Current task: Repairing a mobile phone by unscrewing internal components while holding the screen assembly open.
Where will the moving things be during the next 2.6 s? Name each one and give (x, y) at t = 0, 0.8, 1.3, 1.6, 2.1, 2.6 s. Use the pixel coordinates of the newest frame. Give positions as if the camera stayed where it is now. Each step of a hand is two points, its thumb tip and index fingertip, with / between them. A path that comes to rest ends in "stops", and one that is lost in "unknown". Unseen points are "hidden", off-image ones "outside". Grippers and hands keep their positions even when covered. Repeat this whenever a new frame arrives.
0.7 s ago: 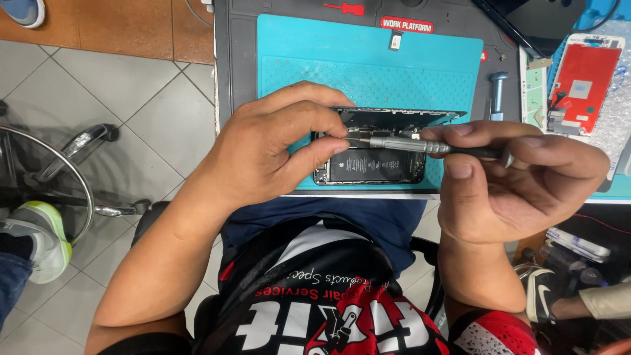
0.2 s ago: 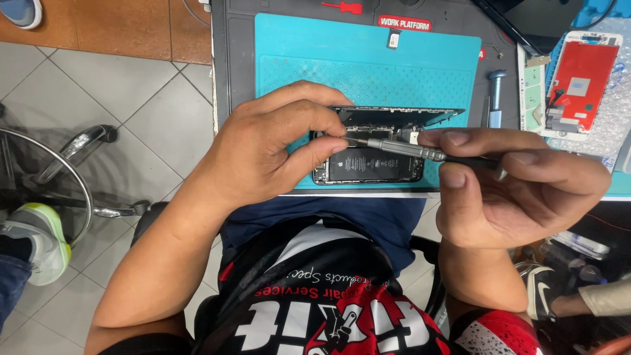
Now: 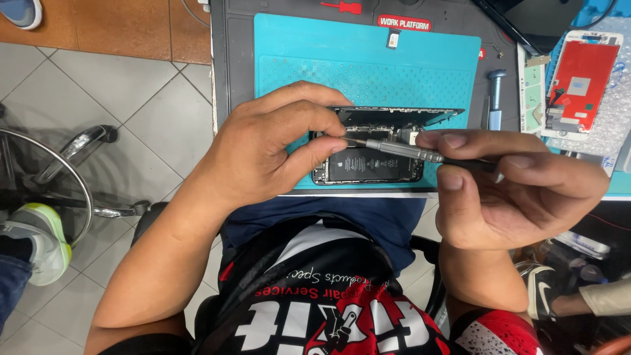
silver and black precision screwdriver: (421, 154) (422, 160) (385, 141) (381, 139) (379, 143) (388, 152)
left hand: (338, 142)/(339, 135) (325, 139)/(341, 127) (311, 124)/(342, 105) (314, 125)/(344, 107) (313, 121)/(344, 106) (315, 118)/(343, 105)
right hand: (453, 163)/(522, 172) (456, 175)/(524, 175) (403, 159)/(447, 149) (398, 157)/(439, 148) (396, 161)/(434, 164) (399, 172)/(445, 177)

